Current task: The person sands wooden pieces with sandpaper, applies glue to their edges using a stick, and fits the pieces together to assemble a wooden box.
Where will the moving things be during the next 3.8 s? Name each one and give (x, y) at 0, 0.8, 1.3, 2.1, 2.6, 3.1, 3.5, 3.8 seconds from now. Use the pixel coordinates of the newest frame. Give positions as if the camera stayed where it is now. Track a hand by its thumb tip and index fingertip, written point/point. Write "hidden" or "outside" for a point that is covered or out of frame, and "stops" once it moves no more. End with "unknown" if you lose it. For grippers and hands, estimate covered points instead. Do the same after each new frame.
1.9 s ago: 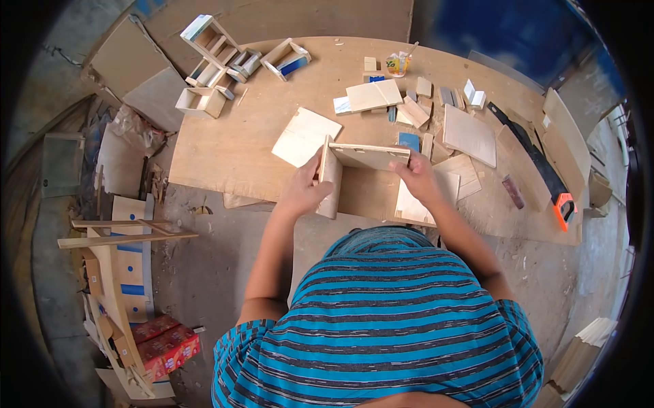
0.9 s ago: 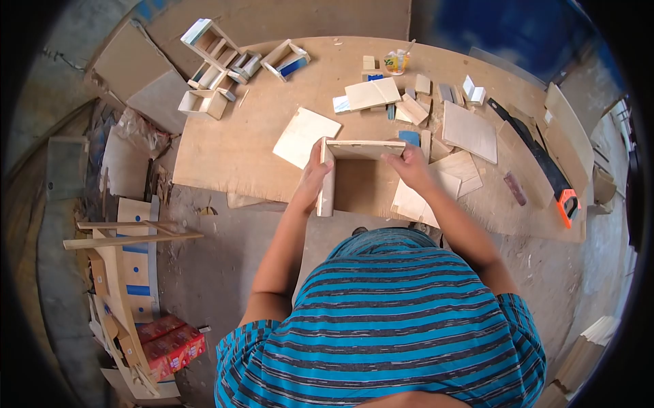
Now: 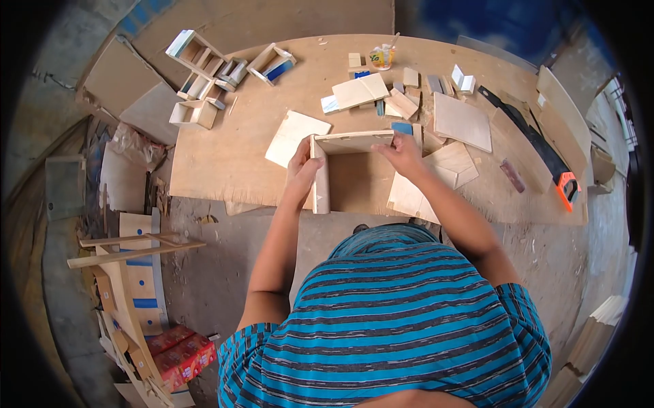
square plywood panel: (353, 143) (358, 123) (351, 139) (342, 146) (341, 141) (340, 142) (342, 148) (341, 148)
right hand: (374, 147)/(374, 136) (380, 128)/(369, 133) (370, 142)/(361, 96) (362, 148)/(348, 136) (363, 144)/(351, 132) (360, 146)/(347, 134) (363, 150)/(350, 138) (364, 151)/(350, 138)

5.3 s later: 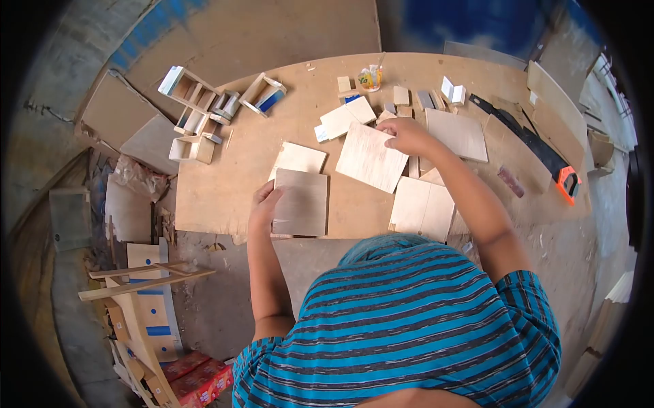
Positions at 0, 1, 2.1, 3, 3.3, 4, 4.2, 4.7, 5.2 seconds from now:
square plywood panel: (300, 203) (282, 187) stops
square plywood panel: (372, 157) (366, 160) (351, 184) (362, 195) stops
plastic glue cup with yellow label: (370, 78) (370, 78) (370, 78) (366, 76) (341, 120) (317, 169) (320, 174) (324, 169) (328, 174)
thin wooden glue stick: (380, 63) (380, 63) (380, 63) (348, 86) (330, 99) (331, 188) (330, 188) (337, 185) (340, 171)
left hand: (281, 188)/(286, 179) (349, 182)/(349, 144) (337, 180)/(332, 171) (350, 198)/(317, 171) (352, 176)/(300, 138) (341, 175)/(324, 159) (340, 181)/(319, 164) (340, 177)/(324, 159) (346, 170)/(324, 155)
right hand: (389, 145)/(380, 131) (383, 145)/(370, 134) (506, 57)/(481, 49) (355, 85)/(376, 50) (334, 143)/(339, 70) (342, 197)/(332, 187) (345, 197)/(331, 190) (351, 190)/(340, 185) (346, 173)/(336, 167)

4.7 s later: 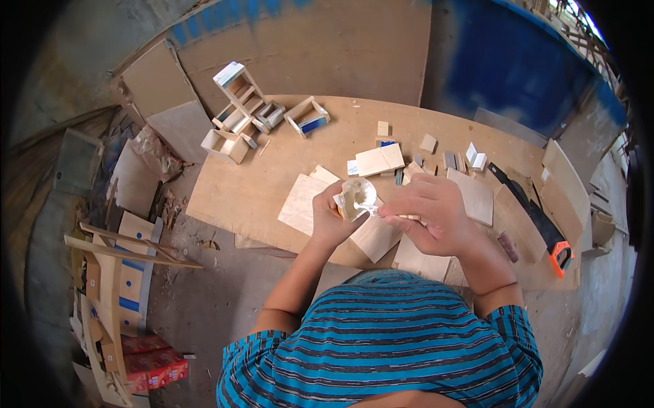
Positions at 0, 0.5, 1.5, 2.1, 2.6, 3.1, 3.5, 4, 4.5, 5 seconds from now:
square plywood panel: (375, 238) (375, 238) (375, 238) (375, 238) (375, 238) (375, 238) (375, 229) (367, 207) (367, 203) (370, 197)
plastic glue cup with yellow label: (357, 199) (361, 202) (351, 198) (353, 186) (353, 176) stops
thin wooden glue stick: (383, 211) (383, 202) (389, 180) (404, 175) (417, 185) (396, 207) (404, 207) (413, 192) (412, 181) (415, 177)
left hand: (370, 209)/(360, 191) (376, 205)/(362, 187) (360, 200)/(349, 188) (365, 191)/(354, 185) (349, 229)/(336, 212) (355, 234)/(341, 225) (372, 243)/(370, 237) (363, 226)/(364, 204) (361, 220)/(364, 196) (364, 217)/(365, 189)
right hand: (390, 219)/(384, 212) (384, 206)/(380, 198) (394, 168)/(389, 177) (427, 160)/(419, 166) (439, 175)/(430, 179) (417, 201)/(409, 203) (423, 203)/(417, 204) (443, 200)/(432, 191) (441, 191)/(432, 182) (443, 186)/(432, 177)

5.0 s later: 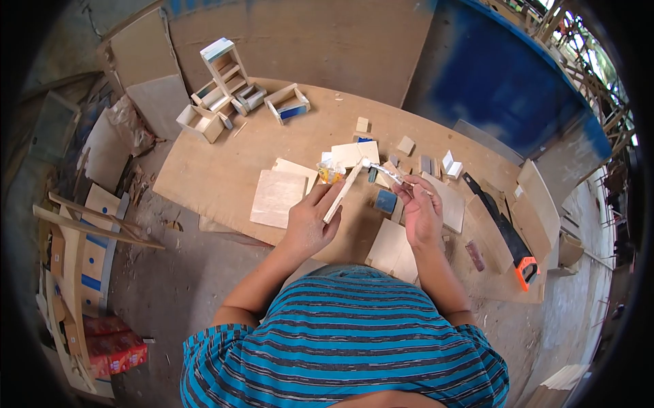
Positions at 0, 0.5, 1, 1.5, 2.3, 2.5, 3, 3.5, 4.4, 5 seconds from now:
square plywood panel: (343, 191) (335, 181) (339, 180) (343, 184) (342, 181) (343, 180) (340, 176) (342, 176) (352, 193) (358, 199)
thin wooden glue stick: (392, 175) (408, 165) (398, 173) (392, 167) (375, 182) (375, 185) (364, 200) (358, 210) (395, 173) (383, 181)
left hand: (336, 210)/(341, 182) (306, 179)/(319, 175) (327, 201)/(330, 182) (334, 204)/(341, 177) (334, 201)/(341, 171) (333, 200)/(341, 169) (332, 198)/(337, 167) (333, 201)/(338, 167) (341, 207)/(343, 185) (350, 209)/(350, 195)
right hand: (420, 188)/(410, 177) (437, 181)/(424, 170) (426, 188)/(415, 177) (416, 185)/(407, 173) (400, 205)/(392, 193) (410, 197)/(398, 188) (389, 218)/(381, 208) (384, 228)/(377, 215) (428, 194)/(410, 178) (411, 196)/(395, 183)

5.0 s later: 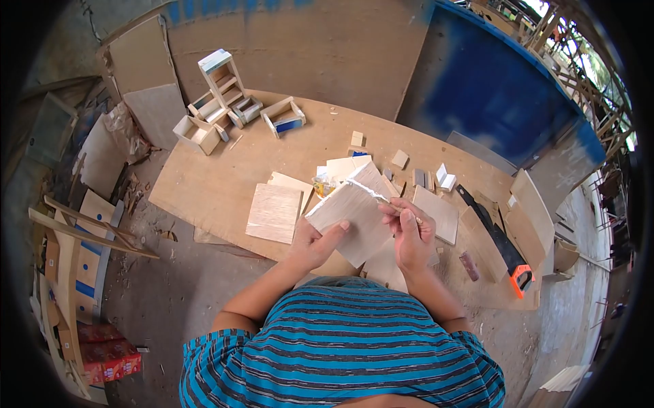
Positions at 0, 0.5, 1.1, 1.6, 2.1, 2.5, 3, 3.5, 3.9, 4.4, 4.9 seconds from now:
square plywood panel: (354, 214) (348, 200) (347, 196) (339, 186) (340, 183) (324, 183) (324, 174) (333, 186) (333, 193) (320, 180) (332, 187)
thin wooden glue stick: (378, 197) (398, 180) (387, 191) (353, 215) (344, 230) (391, 192) (384, 204) (375, 197) (373, 182) (371, 192) (363, 197)
left hand: (345, 225)/(346, 210) (337, 219)/(346, 190) (333, 212)/(341, 187) (331, 209)/(336, 178) (329, 207)/(334, 174) (323, 203)/(338, 181) (318, 199)/(332, 176) (325, 201)/(329, 180) (319, 208)/(330, 184) (309, 205)/(324, 180) (323, 203)/(328, 180)
right hand: (405, 211)/(390, 198) (428, 199)/(413, 186) (416, 205)/(400, 194) (369, 245)/(367, 230) (363, 252)/(360, 239) (425, 210)/(412, 199) (417, 211)/(403, 203) (405, 209)/(390, 199) (403, 198)/(388, 188) (398, 199)/(383, 193) (387, 209)/(374, 199)

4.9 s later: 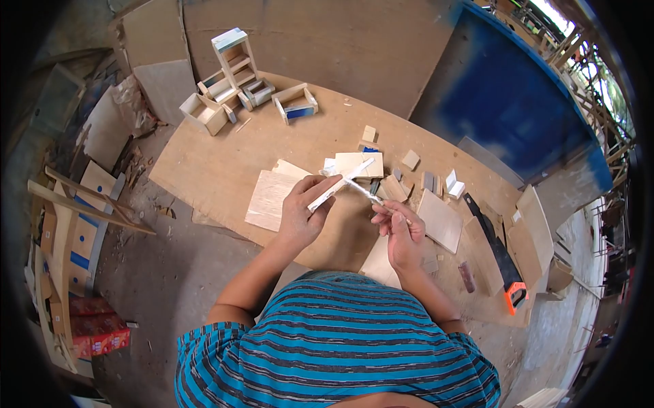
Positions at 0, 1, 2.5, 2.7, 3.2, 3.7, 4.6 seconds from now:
square plywood panel: (267, 199) hidden (267, 202) (272, 204) (308, 211) (314, 208) (317, 215)
square plywood panel: (340, 185) (286, 193) (340, 200) (336, 200) (365, 213) (360, 212) (359, 213)
thin wooden glue stick: (372, 198) (347, 173) stops
left hand: (329, 200)/(337, 177) (267, 205)/(266, 191) (257, 218)/(248, 211) (261, 219)/(252, 212) (296, 231)/(289, 222) (302, 229)/(298, 215) (304, 238)/(307, 216)
right hand: (396, 214)/(383, 202) (341, 170)/(347, 154) (360, 215)/(366, 203) (353, 217)/(359, 205) (381, 229)/(384, 215) (377, 227)/(379, 215) (378, 227)/(377, 215)

